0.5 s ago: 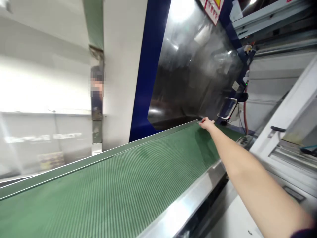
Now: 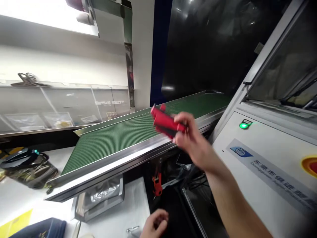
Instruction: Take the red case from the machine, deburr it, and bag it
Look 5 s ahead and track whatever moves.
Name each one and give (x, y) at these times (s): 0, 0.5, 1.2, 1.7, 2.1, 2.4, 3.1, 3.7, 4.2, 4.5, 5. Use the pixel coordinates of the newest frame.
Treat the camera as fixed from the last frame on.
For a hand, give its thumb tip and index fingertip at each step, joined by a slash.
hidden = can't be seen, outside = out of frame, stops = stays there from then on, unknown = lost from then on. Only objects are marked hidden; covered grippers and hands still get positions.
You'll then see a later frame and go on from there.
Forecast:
red and black plastic case: (166, 123) outside outside outside outside outside outside outside outside outside outside
small metal nail clipper: (133, 230) (133, 230) (133, 230) (133, 230) (133, 230) (133, 230) (133, 230) (133, 230) (133, 230) (133, 230) (141, 231)
left hand: (166, 219)/(167, 209) outside outside outside outside outside outside outside outside outside outside
right hand: (176, 135)/(174, 122) outside (201, 229)/outside (199, 228)/outside (156, 221)/(158, 224) outside/(137, 235) outside outside outside outside (145, 233)/(143, 226)

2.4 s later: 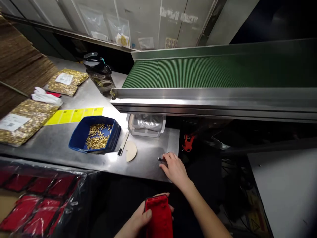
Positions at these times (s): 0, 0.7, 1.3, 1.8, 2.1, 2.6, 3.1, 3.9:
red and black plastic case: (159, 218) outside outside outside outside outside outside outside
small metal nail clipper: (161, 160) (161, 160) (161, 160) (161, 160) (161, 160) (167, 161) (176, 174) (174, 218)
left hand: (150, 208)/(166, 195) (182, 232)/(194, 231) (183, 231)/(187, 236) (178, 231)/(185, 228) (177, 230)/(184, 227) outside/(185, 220) (169, 234)/(178, 215) outside/(189, 229)
right hand: (163, 164)/(163, 161) (181, 199)/(177, 210) (183, 202)/(179, 218) (188, 199)/(182, 215) (190, 206)/(177, 214) (169, 164)/(169, 159) (175, 180)/(174, 178) (178, 225)/(174, 221)

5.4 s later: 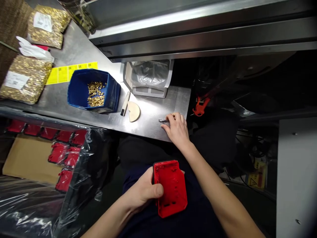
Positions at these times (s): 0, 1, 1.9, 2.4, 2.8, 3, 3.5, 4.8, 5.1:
red and black plastic case: (170, 188) (165, 161) (161, 161) (160, 164) (170, 164) (170, 166) (168, 168) (167, 160) (167, 166)
left hand: (163, 189)/(177, 167) (156, 143)/(164, 140) (162, 149)/(161, 139) (154, 141)/(161, 140) (164, 156)/(172, 149) (162, 156)/(172, 150) (166, 160)/(173, 158) (159, 148)/(165, 139) (166, 153)/(173, 148)
right hand: (164, 125)/(167, 119) (175, 174)/(170, 178) (170, 172)/(169, 180) (166, 176)/(167, 180) (172, 163)/(170, 168) (172, 164)/(170, 171) (170, 171)/(169, 177) (170, 169)/(169, 177) (170, 164)/(166, 169)

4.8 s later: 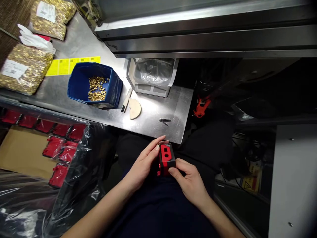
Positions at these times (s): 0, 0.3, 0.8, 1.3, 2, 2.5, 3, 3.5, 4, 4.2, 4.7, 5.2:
red and black plastic case: (166, 159) (167, 165) (172, 156) (173, 167) (132, 173) (132, 188) (144, 193) (145, 194) (145, 194) (146, 193) (148, 191) (149, 192)
beige half-round pad: (135, 108) (135, 108) (135, 108) (135, 108) (131, 108) (156, 174) (158, 194) (161, 195) (163, 193) (160, 190) (160, 188) (156, 199)
left hand: (160, 146)/(166, 138) (167, 151)/(173, 147) (175, 175)/(167, 140) (157, 159)/(168, 140) (132, 171)/(131, 151) (129, 172)/(142, 158) (142, 161)/(154, 168) (146, 162)/(157, 168) stops
right hand: (170, 168)/(168, 176) (170, 162)/(166, 167) (183, 145)/(175, 148) (178, 153)/(172, 156) (128, 113)/(138, 102) (158, 181)/(157, 177) (158, 200)/(159, 201) (161, 200)/(164, 203) (163, 200)/(165, 203) (165, 200)/(167, 204) (164, 198)/(166, 201) (163, 202)/(165, 204)

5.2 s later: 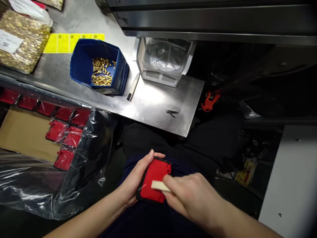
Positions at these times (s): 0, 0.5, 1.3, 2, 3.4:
red and black plastic case: (155, 180) (153, 180) (135, 163) (140, 153) (127, 149)
beige half-round pad: (160, 186) (162, 189) (147, 107) stops
orange air blow gun: (210, 102) (210, 102) (210, 102) (213, 112) (192, 149)
left hand: (152, 151)/(162, 157) (151, 150)/(161, 158) (126, 144)/(141, 140) (132, 145)/(137, 135) (113, 144)/(128, 129)
right hand: (169, 190)/(171, 192) (166, 185)/(168, 186) (169, 100)/(170, 99) (218, 111)/(207, 106) (189, 161)/(207, 158)

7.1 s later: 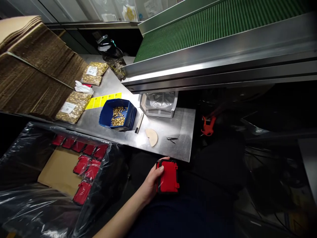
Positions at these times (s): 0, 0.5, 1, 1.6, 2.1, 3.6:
red and black plastic case: (168, 177) (169, 175) (165, 172) (158, 162) (171, 151) (177, 132)
left hand: (163, 166)/(169, 159) (164, 166)/(169, 159) (159, 161)/(165, 155) (150, 153)/(156, 147) (164, 141)/(168, 137) (179, 143)/(179, 125)

